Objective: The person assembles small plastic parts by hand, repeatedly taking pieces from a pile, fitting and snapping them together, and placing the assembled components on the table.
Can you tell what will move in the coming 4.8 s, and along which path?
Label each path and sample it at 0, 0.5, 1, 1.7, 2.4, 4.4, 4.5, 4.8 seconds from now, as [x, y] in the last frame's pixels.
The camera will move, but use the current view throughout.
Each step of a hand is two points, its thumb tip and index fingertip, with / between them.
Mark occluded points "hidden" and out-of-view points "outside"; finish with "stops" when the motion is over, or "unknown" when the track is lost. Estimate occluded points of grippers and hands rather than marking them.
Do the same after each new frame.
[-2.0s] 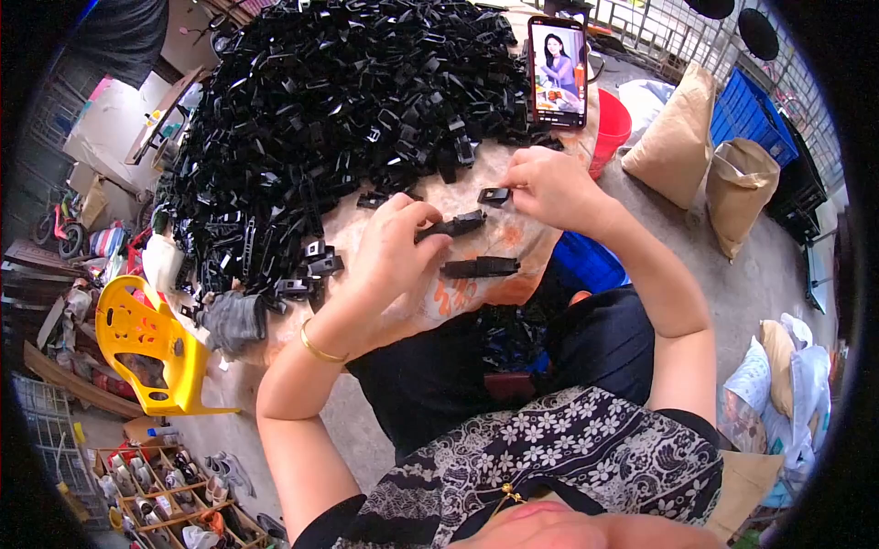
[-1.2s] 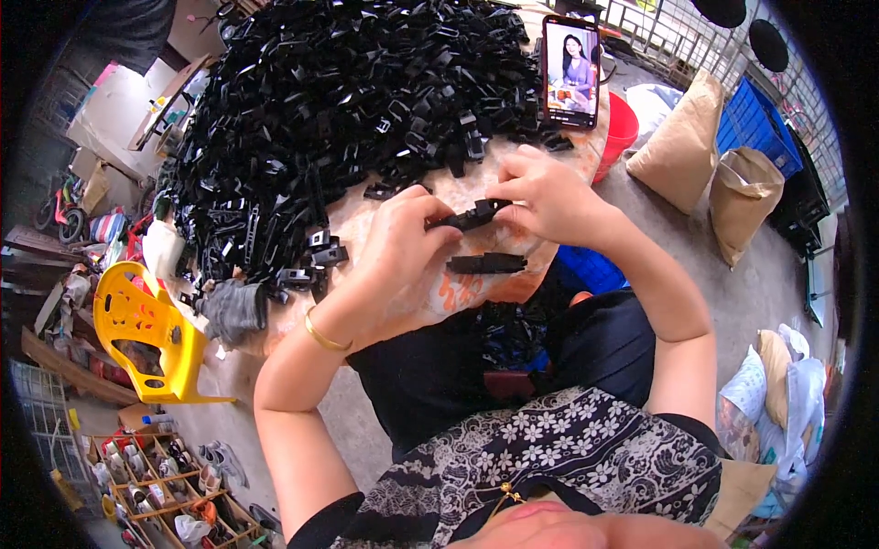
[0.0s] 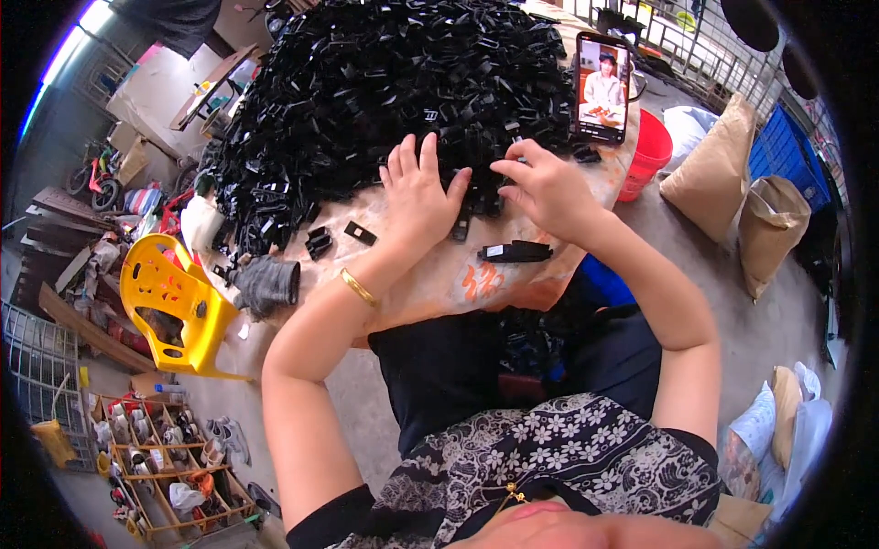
long black plastic buckle: hidden [426, 160] [401, 170] [491, 224] [490, 242] [502, 275] stops
small black plastic clip: hidden [505, 201] [517, 232] [525, 203] [514, 235] hidden hidden hidden
left hand: [466, 174]/[427, 137] [447, 172]/[425, 146] [411, 174]/[395, 160] [495, 240]/[490, 214] [480, 255]/[475, 238] [417, 169]/[409, 157] [412, 169]/[402, 157] [407, 159]/[396, 150]
right hand: [506, 191]/[500, 162] [516, 214]/[506, 188] [521, 243]/[511, 227] [531, 216]/[528, 196] [507, 253]/[502, 234] [512, 219]/[508, 198] stops

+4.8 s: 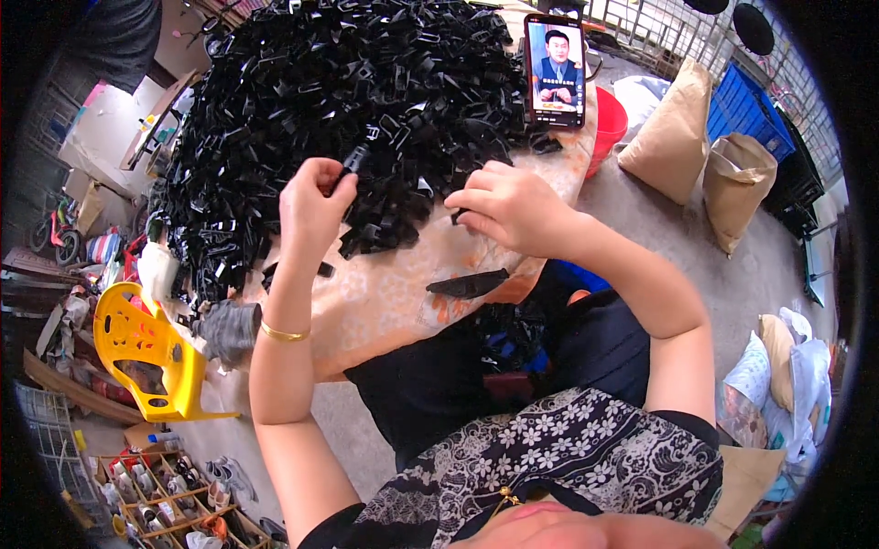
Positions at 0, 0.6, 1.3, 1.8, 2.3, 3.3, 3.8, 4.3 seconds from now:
long black plastic buckle: [356, 159] [442, 239] [457, 243] [471, 250] [484, 281] hidden hidden hidden
small black plastic clip: [457, 215] [494, 206] [488, 220] [492, 241] hidden hidden hidden hidden
small black plastic clip: hidden hidden hidden hidden hidden [495, 201] [494, 227] [489, 230]
left hand: [350, 176]/[337, 168] [440, 245]/[433, 235] [441, 250]/[444, 219] [458, 260]/[450, 246] [340, 185]/[347, 167] [447, 238]/[450, 246] [455, 258]/[454, 233] [455, 262]/[452, 242]
right hand: [466, 223]/[457, 203] [501, 221]/[487, 196] [495, 243]/[486, 218] [501, 251]/[487, 232] [477, 201]/[479, 173] [505, 215]/[500, 194] [505, 238]/[498, 214] [501, 245]/[494, 221]

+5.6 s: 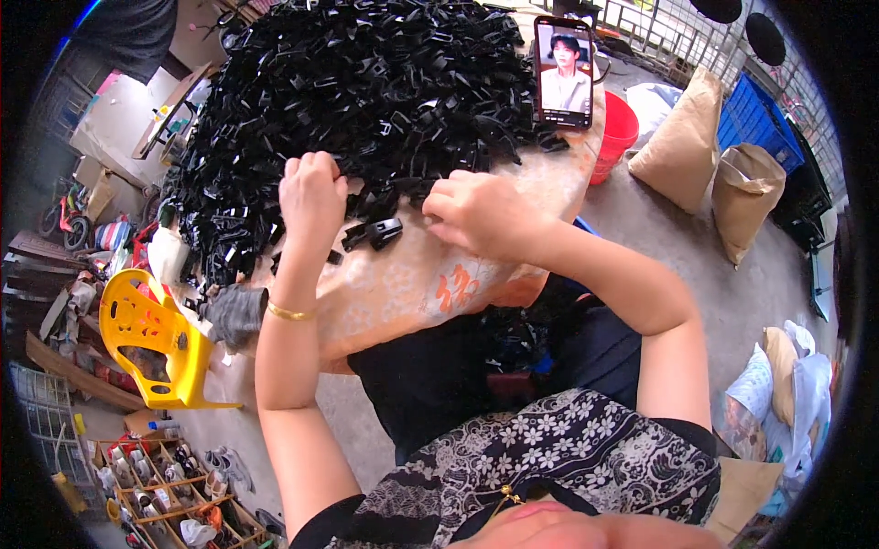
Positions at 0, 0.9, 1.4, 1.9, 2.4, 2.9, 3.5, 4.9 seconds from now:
long black plastic buckle: hidden [464, 247] [460, 248] [458, 239] [471, 282] hidden hidden hidden
small black plastic clip: hidden [483, 207] [492, 217] [491, 227] hidden hidden hidden hidden
long black plastic buckle: hidden hidden hidden hidden hidden hidden [480, 220] [480, 257]
left hand: [338, 178]/[330, 174] [456, 261]/[443, 241] [453, 242]/[457, 225] [451, 245]/[442, 226] [454, 233]/[450, 222] [363, 153]/[357, 136] [474, 263]/[468, 249] [379, 139]/[384, 114]
right hand: [438, 229]/[432, 213] [481, 223]/[463, 204] [500, 222]/[492, 206] [501, 240]/[499, 224] [496, 262]/[484, 245] [464, 203]/[463, 189] [514, 209]/[508, 190] [465, 186]/[472, 155]

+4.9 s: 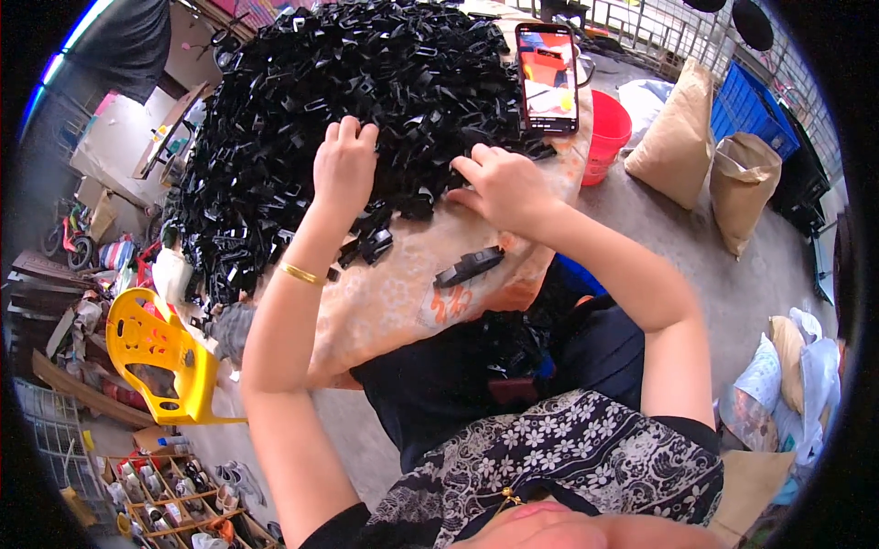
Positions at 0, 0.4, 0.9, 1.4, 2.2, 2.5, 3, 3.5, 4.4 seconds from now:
long black plastic buckle: hidden [368, 157] [457, 241] [462, 239] [462, 242] [475, 261] stops
small black plastic clip: hidden hidden [478, 194] [491, 224] hidden hidden hidden hidden hidden
long black plastic buckle: hidden hidden hidden hidden hidden hidden [328, 185] [442, 228] [461, 229]
small black plastic clip: hidden hidden hidden hidden hidden hidden hidden [472, 205] [496, 213]
left hand: [369, 155]/[373, 130] [378, 168]/[364, 143] [441, 253]/[436, 237] [445, 255]/[439, 239] [448, 252]/[446, 236] [322, 199]/[333, 186] [325, 202]/[321, 188] [442, 257]/[451, 249] [442, 247]/[436, 237]
right hand: [455, 197]/[461, 166] [482, 203]/[464, 186] [494, 204]/[490, 187] [501, 236]/[496, 219] [488, 247]/[482, 234] [485, 192]/[472, 180] [455, 202]/[456, 181] [476, 217]/[473, 192] [504, 225]/[501, 208]

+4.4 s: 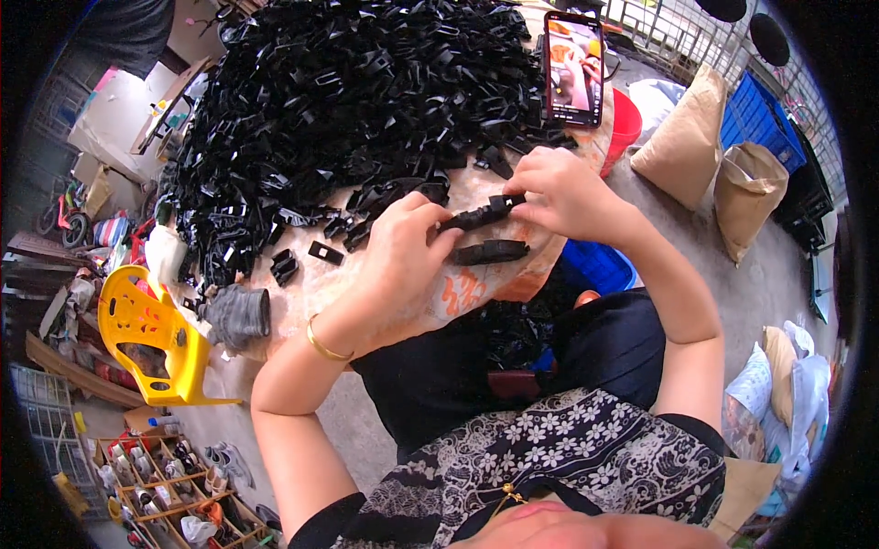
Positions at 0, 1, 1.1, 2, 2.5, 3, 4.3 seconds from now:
long black plastic buckle: [474, 217] [491, 266] [491, 266] [491, 266] [491, 266] [491, 266] hidden
long black plastic buckle: hidden hidden hidden hidden [466, 235] [461, 234] [479, 262]
small black plastic clip: hidden [488, 170] [483, 174] [490, 229] [489, 224] [487, 220] hidden
left hand: [450, 234]/[444, 223] [368, 156]/[365, 145] [374, 154]/[370, 147] [368, 134]/[357, 127] [448, 218]/[454, 209] [448, 248]/[439, 231] [431, 218]/[429, 204]
right hand: [516, 215]/[513, 197] [492, 184]/[482, 161] [488, 193]/[478, 168] [497, 242]/[491, 220] [518, 210]/[507, 189] [503, 230]/[484, 207] [490, 188]/[497, 178]

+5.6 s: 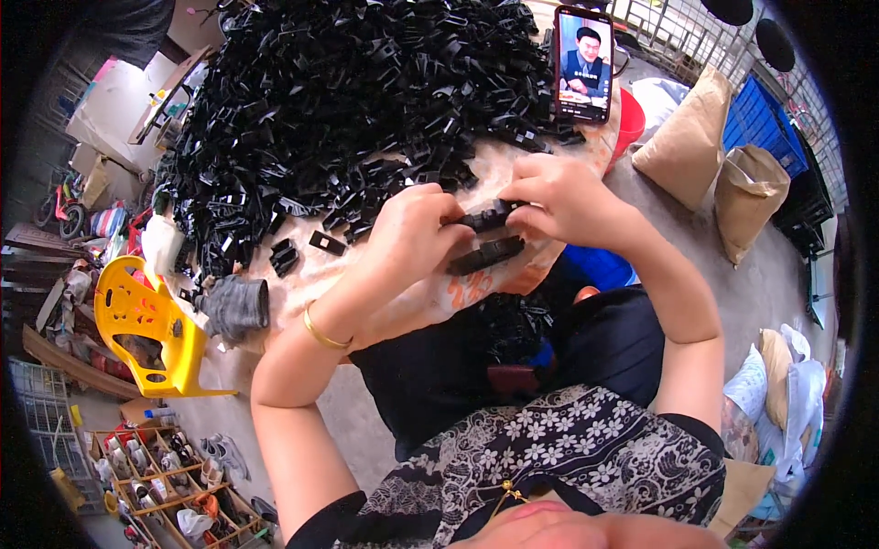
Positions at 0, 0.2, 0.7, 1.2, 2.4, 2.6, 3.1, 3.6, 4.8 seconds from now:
long black plastic buckle: [481, 220] [483, 222] [492, 264] [492, 264] [492, 264] [492, 264] hidden hidden hidden
long black plastic buckle: hidden hidden hidden hidden [458, 228] [467, 227] [480, 265] stops
small black plastic clip: hidden hidden hidden [489, 176] [489, 210] [488, 214] hidden hidden hidden
small black plastic clip: hidden hidden hidden hidden hidden hidden hidden [467, 188] [505, 205]
left hand: [464, 233]/[453, 222] [469, 232]/[462, 218] [345, 122]/[344, 111] [318, 119]/[313, 108] [452, 249]/[441, 220] [451, 246]/[441, 228] [395, 152]/[393, 143] [363, 143]/[371, 115] [451, 228]/[450, 209]
right hand: [520, 217]/[510, 198] [501, 228]/[492, 211] [459, 188]/[452, 161] [492, 192]/[478, 162] [505, 221]/[491, 196] [499, 227]/[500, 209] [474, 215]/[462, 193] [475, 201]/[467, 178] [512, 217]/[501, 193]

